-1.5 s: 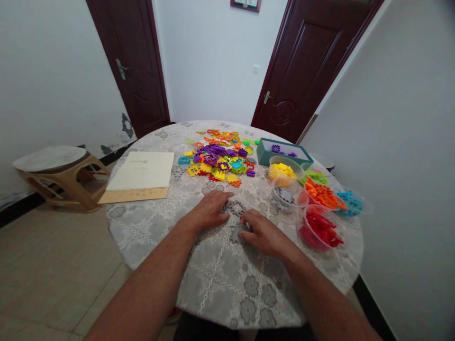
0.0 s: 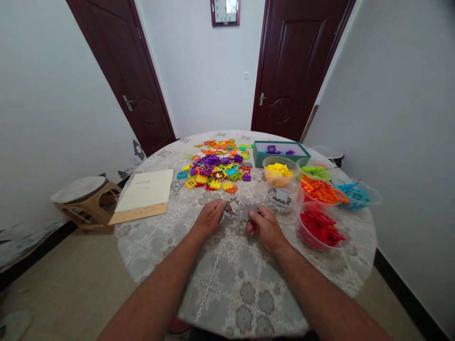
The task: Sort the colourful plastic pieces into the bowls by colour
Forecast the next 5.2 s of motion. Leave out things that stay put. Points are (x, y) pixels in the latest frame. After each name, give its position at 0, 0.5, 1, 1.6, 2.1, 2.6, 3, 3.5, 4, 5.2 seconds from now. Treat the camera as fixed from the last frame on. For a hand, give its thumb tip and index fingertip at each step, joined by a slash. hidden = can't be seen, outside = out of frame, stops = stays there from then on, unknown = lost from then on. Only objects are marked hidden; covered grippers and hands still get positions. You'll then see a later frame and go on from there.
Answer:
bunch of grey pieces: (245, 212) (249, 208) (276, 192) hidden hidden hidden hidden hidden hidden hidden
grey plastic piece: (227, 210) (228, 218) (228, 216) (238, 216) (277, 191) hidden hidden hidden hidden hidden
heap of mixed colourful pieces: (211, 176) (211, 176) (211, 176) (211, 176) (211, 176) (211, 176) (214, 175) (211, 177) (214, 183) (224, 210)
left hand: (225, 201)/(230, 212) (230, 205)/(233, 216) (226, 211)/(233, 212) (235, 220)/(239, 202) (237, 220)/(241, 212) (225, 206)/(227, 201) (196, 174)/(186, 166) (198, 166)/(192, 164) (203, 177)/(200, 173) (217, 224)/(212, 205)
right hand: (250, 211)/(248, 214) (251, 213)/(250, 205) (280, 196)/(277, 181) (240, 223)/(235, 211) (286, 192)/(280, 181) (236, 230)/(224, 225) (230, 237)/(219, 235) (233, 234)/(223, 234) unknown

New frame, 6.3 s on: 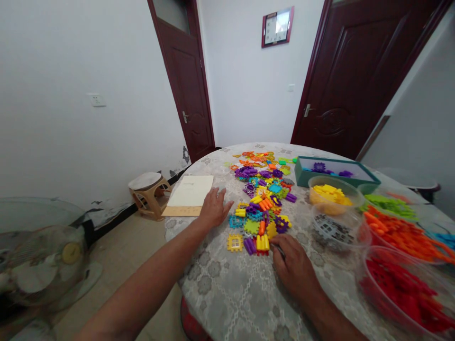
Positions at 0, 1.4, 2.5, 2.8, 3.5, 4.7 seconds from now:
heap of mixed colourful pieces: (257, 225) (261, 219) (264, 213) stops
yellow ridged piece: (262, 243) (269, 241) (281, 230) (282, 229) (259, 215) (283, 224)
yellow gear piece: (271, 230) (271, 230) (271, 230) (271, 230) (279, 222) (301, 232)
left hand: (231, 203)/(226, 191) (263, 253)/(253, 224) (266, 236)/(272, 231) (269, 236)/(272, 227) (259, 220)/(260, 214) (267, 236)/(284, 229)
right hand: (278, 250)/(270, 246) (279, 251)/(270, 240) (290, 237)/(281, 227) (290, 234)/(283, 228) (289, 236)/(280, 217) (286, 230)/(282, 225)

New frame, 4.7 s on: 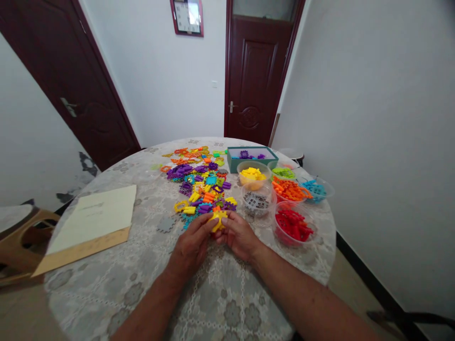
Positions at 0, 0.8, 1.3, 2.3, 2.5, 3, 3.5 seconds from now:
yellow ridged piece: (219, 216) (222, 228) (253, 164) hidden hidden hidden hidden
yellow gear piece: (217, 224) (201, 245) hidden hidden hidden hidden hidden
left hand: (207, 233)/(220, 221) (201, 233)/(210, 222) (177, 220)/(183, 213) (180, 221)/(184, 214) (181, 222)/(186, 216) (186, 223)/(190, 219) (195, 227)/(198, 220)
right hand: (221, 221)/(219, 217) (217, 231)/(217, 224) (250, 167)/(252, 161) (228, 214)/(226, 197) (227, 218)/(226, 204) (222, 221)/(215, 216) (218, 215)/(215, 211)

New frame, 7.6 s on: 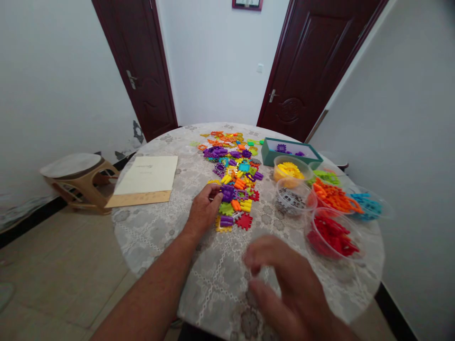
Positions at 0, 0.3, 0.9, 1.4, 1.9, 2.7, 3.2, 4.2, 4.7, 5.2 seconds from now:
bunch of purple pieces: (227, 193) (236, 196) (232, 193) (230, 192) (236, 200) (233, 202) (234, 206) (282, 148) stops
left hand: (222, 194)/(223, 190) (228, 199)/(232, 194) (225, 203)/(229, 194) (223, 197)/(226, 192) (232, 202)/(237, 196) (232, 196)/(229, 191) (233, 201)/(236, 199) (217, 192)/(221, 193) (215, 195)/(222, 192) (229, 209)/(236, 201)

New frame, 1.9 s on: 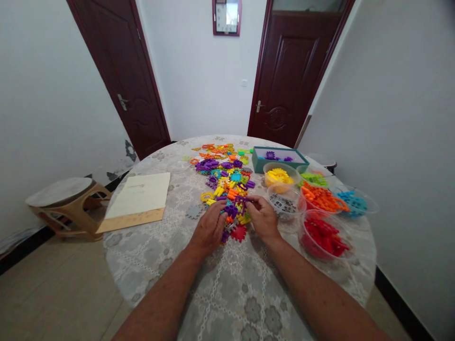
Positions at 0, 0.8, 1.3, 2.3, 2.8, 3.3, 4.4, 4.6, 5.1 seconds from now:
bunch of purple pieces: (231, 210) (228, 214) (229, 217) (270, 155) stops
lime green openwork piece: hidden hidden hidden (245, 214) (245, 214) (248, 215) (240, 206) stops
left hand: (225, 214)/(230, 207) (224, 208)/(222, 203) (226, 213)/(229, 210) (209, 206)/(213, 206) (209, 209)/(215, 205) (223, 222)/(230, 212) (222, 218)/(225, 197) (225, 220)/(229, 204) (224, 223)/(229, 212)
right hand: (247, 202)/(246, 199) (237, 209)/(238, 207) (235, 217)/(230, 205) (273, 148)/(276, 141) (251, 208)/(243, 198) (250, 221)/(248, 222) (241, 211)/(243, 214) stops

